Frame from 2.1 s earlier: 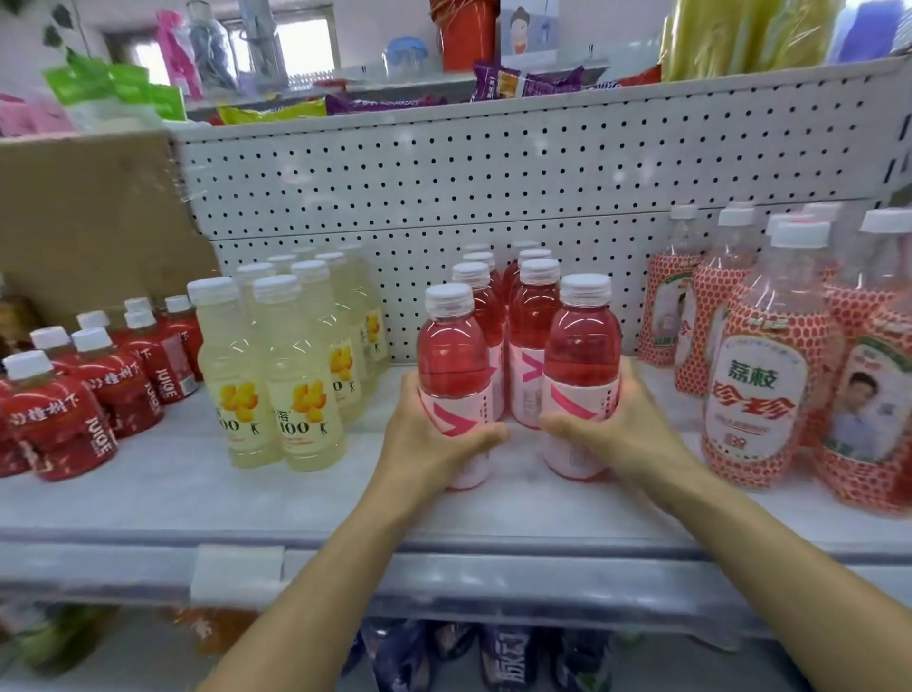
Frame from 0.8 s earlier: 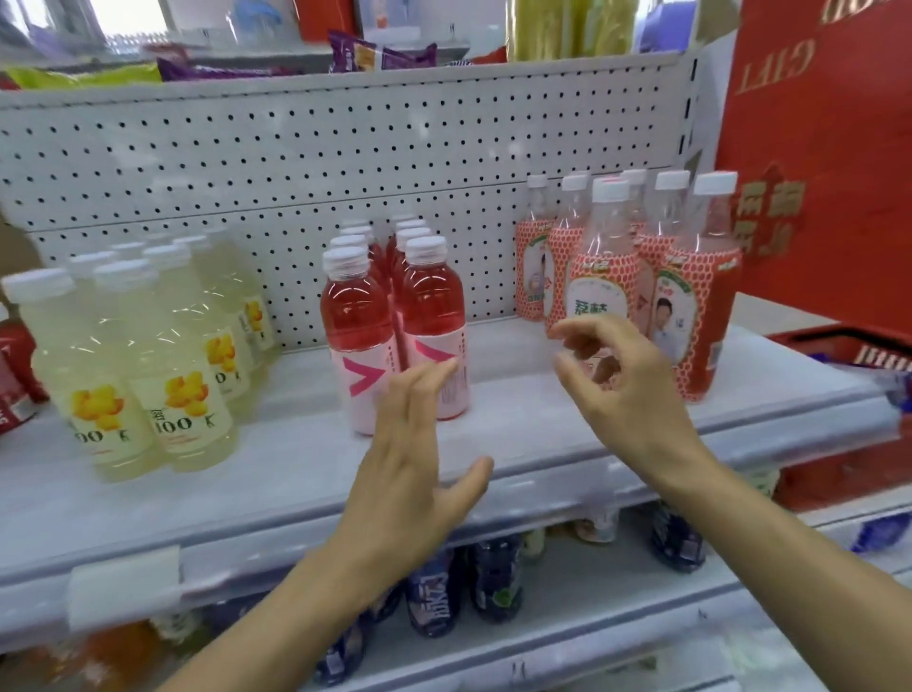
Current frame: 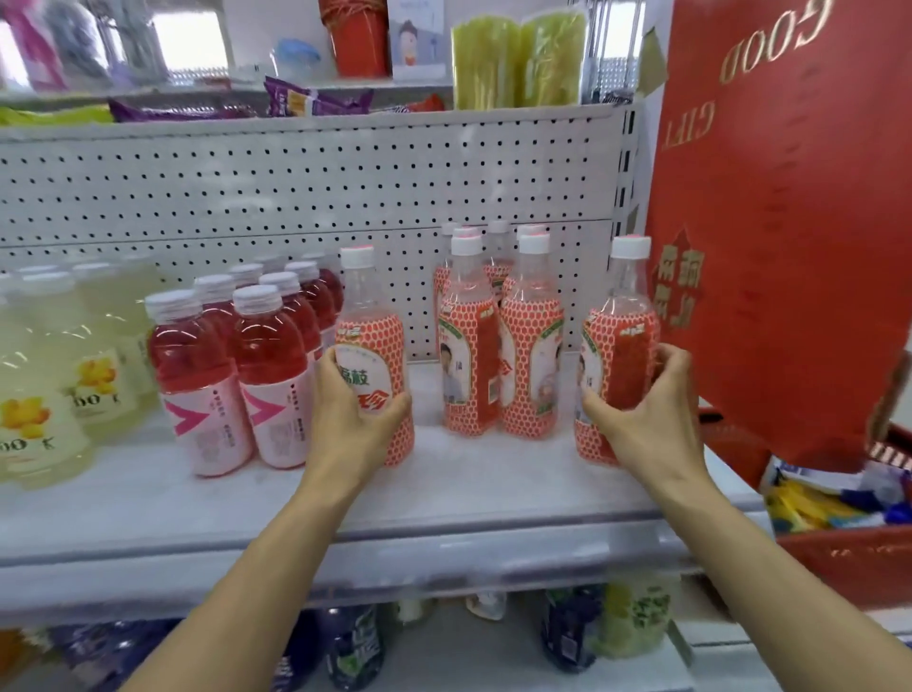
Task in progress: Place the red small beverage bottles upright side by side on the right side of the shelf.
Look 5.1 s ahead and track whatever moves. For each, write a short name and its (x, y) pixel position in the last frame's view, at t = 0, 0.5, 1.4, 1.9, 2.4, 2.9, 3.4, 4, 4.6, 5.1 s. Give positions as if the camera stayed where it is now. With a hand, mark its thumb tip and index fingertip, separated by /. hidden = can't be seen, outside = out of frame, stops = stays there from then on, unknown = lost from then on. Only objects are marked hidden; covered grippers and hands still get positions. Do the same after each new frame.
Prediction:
red patterned lychee soda bottle: (372, 360) (362, 374) (362, 374) (362, 374) (362, 374) (362, 374) (362, 374) (362, 374) (362, 374) (414, 363)
red patterned lychee soda bottle: (620, 357) (617, 361) (617, 361) (617, 361) (617, 361) (617, 361) (617, 361) (617, 361) (617, 361) (598, 357)
red patterned lychee soda bottle: (467, 340) (469, 345) (399, 343) (399, 343) (399, 343) (399, 343) (402, 340) (441, 337) (444, 324) (444, 324)
red patterned lychee soda bottle: (532, 340) (530, 346) (565, 343) (565, 343) (565, 343) (565, 343) (560, 339) (514, 331) (502, 325) (502, 325)
red patterned lychee soda bottle: hidden hidden (453, 288) (437, 279) (438, 279) (439, 283) (446, 263) (446, 263) hidden hidden
red patterned lychee soda bottle: hidden hidden (506, 290) (488, 287) (489, 289) (489, 291) (484, 277) (484, 277) hidden hidden
left hand: (408, 397)/(355, 351) (492, 259)/(488, 232) (486, 250)/(468, 237) (452, 247)/(463, 232) (453, 246)/(461, 226) (461, 253)/(465, 224) (408, 270)/(407, 265) (465, 261)/(436, 261) (440, 247)/(404, 183) (451, 349)/(408, 307)
right hand: (577, 390)/(643, 349) (513, 256)/(518, 243) (510, 255)/(533, 245) (492, 249)/(506, 246) (490, 244)/(507, 242) (475, 248)/(509, 243) (583, 267)/(562, 264) (493, 267)/(525, 265) (516, 246)/(548, 190) (553, 371)/(594, 315)

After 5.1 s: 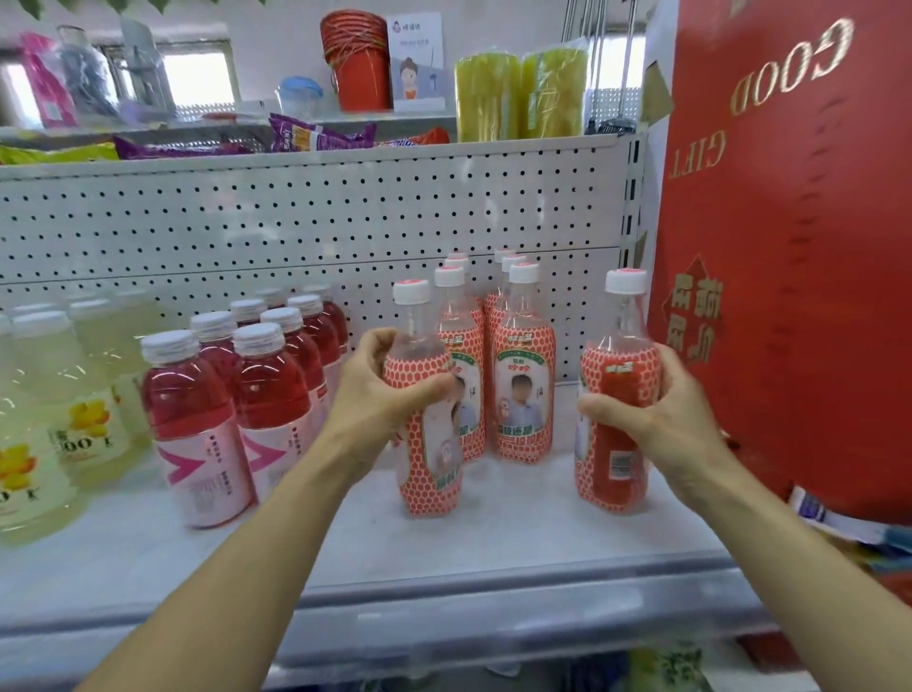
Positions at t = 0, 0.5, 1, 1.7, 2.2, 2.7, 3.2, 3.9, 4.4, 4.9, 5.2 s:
red patterned lychee soda bottle: (423, 402) (445, 398) (447, 395) (471, 384) (471, 382) (471, 380) (478, 383) (478, 383) (478, 383) hidden hidden
red patterned lychee soda bottle: (618, 395) (588, 397) (547, 394) (538, 379) (540, 377) (539, 374) (535, 392) (535, 392) (535, 392) hidden hidden
pale yellow C100 bottle: hidden hidden hidden hidden hidden hidden outside outside outside outside (10, 427)
pale yellow C100 bottle: (17, 449) (17, 449) (17, 449) (17, 449) (17, 449) (17, 449) (17, 449) (17, 449) (17, 449) (39, 433) (93, 423)
left hand: (463, 389)/(417, 344) (500, 461)/(441, 405) (495, 475)/(444, 409) (517, 458)/(470, 383) (505, 383)/(470, 357) (506, 436)/(460, 368) (225, 456)/(102, 370) (238, 489)/(230, 387) (100, 515)/(69, 424) outside outside/(8, 388)
right hand: (572, 410)/(611, 350) (527, 441)/(609, 392) (514, 474)/(560, 411) (502, 450)/(532, 376) (509, 449)/(532, 379) (515, 429)/(547, 365) (266, 467)/(338, 357) (264, 481)/(292, 402) (205, 414)/(277, 349) outside/(51, 387) (16, 479)/(76, 394)

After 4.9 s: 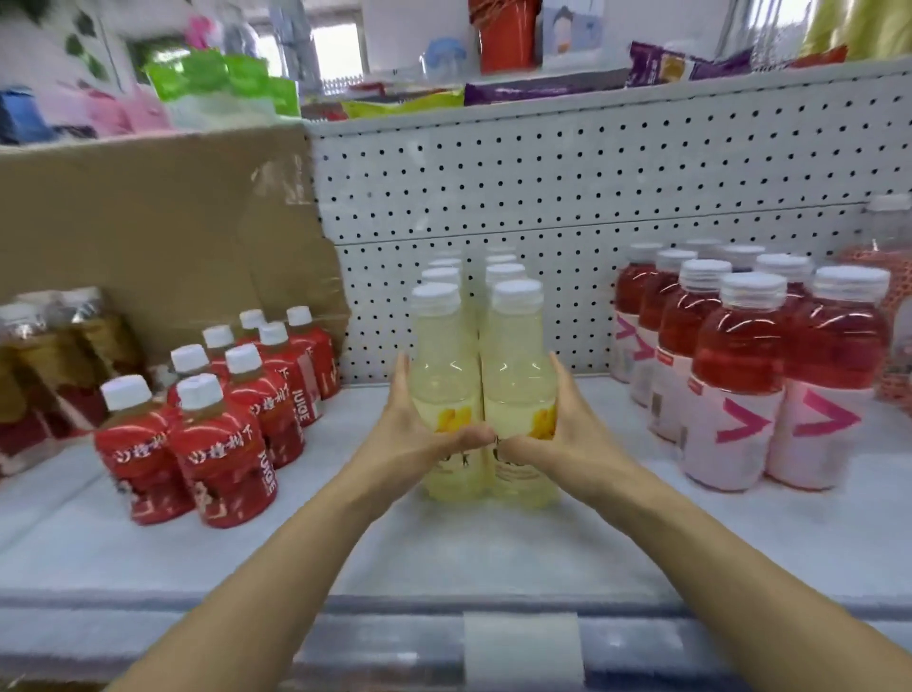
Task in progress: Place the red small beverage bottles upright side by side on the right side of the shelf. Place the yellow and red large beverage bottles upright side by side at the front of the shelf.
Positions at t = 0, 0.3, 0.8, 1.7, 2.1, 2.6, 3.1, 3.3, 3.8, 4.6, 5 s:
pale yellow C100 bottle: (446, 394) (454, 386) (458, 409) (458, 409) (453, 391) stops
small red juice bottle: (145, 451) (145, 451) (145, 451) (145, 451) (145, 451) (145, 451) (145, 451) (174, 442) (167, 441) (166, 441) (157, 443)
left hand: (503, 440)/(434, 350) (480, 409)/(452, 345) (395, 194)/(415, 238) (429, 232)/(471, 285) (481, 436)/(436, 335) (441, 480)/(375, 368) (147, 516)/(105, 396) (167, 509)/(182, 416) (167, 503)/(174, 409) (167, 497)/(167, 423) (32, 495)/(35, 407)
right hand: (491, 453)/(527, 345) (498, 440)/(521, 353) (551, 185)/(533, 235) (518, 221)/(492, 285) (491, 411)/(512, 351) (490, 398)/(558, 330) (193, 507)/(262, 404) (203, 493)/(246, 405) (176, 493)/(254, 388) (188, 493)/(235, 427) (119, 410)/(182, 357)

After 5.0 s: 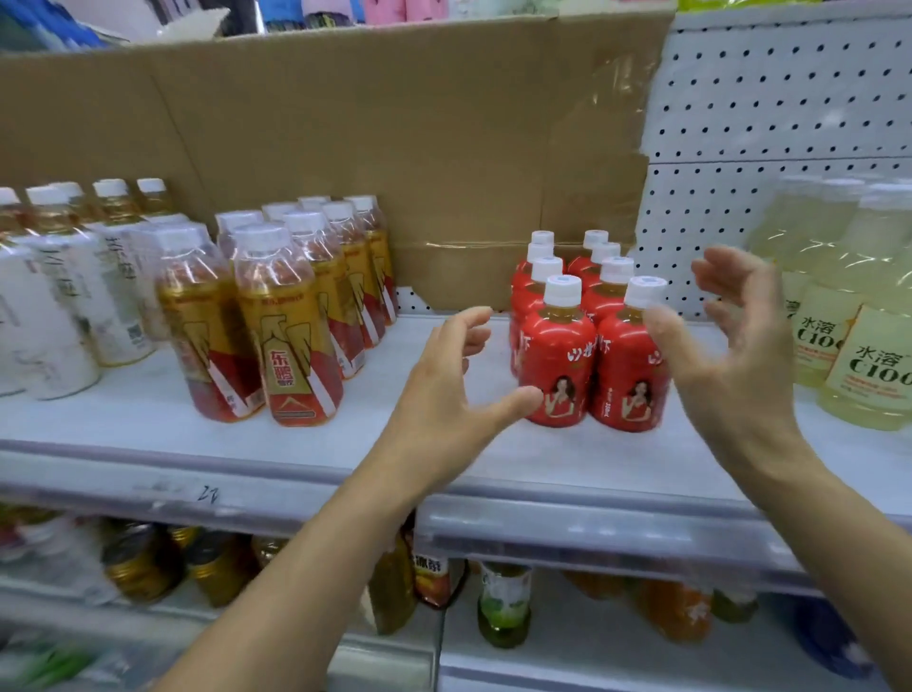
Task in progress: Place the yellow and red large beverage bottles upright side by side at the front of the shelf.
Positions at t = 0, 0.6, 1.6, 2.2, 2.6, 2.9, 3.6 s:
yellow and red energy drink bottle: (208, 325) (219, 326) (264, 315) (243, 310) stops
yellow and red energy drink bottle: (288, 328) (302, 331) (319, 315) (295, 311) stops
tea bottle with white label: hidden outside outside outside outside outside (14, 289)
tea bottle with white label: (31, 307) (31, 307) (31, 307) (31, 307) (31, 307) (31, 307) (86, 292)
left hand: (545, 390)/(495, 303) (239, 381)/(219, 276) (271, 390)/(261, 294) (218, 372)/(214, 305) outside outside (39, 352)/(41, 281)
right hand: (650, 308)/(695, 257) (249, 385)/(317, 302) (287, 368)/(318, 312) (272, 342)/(313, 278) (41, 350)/(48, 292) outside/(66, 276) (63, 353)/(91, 294)

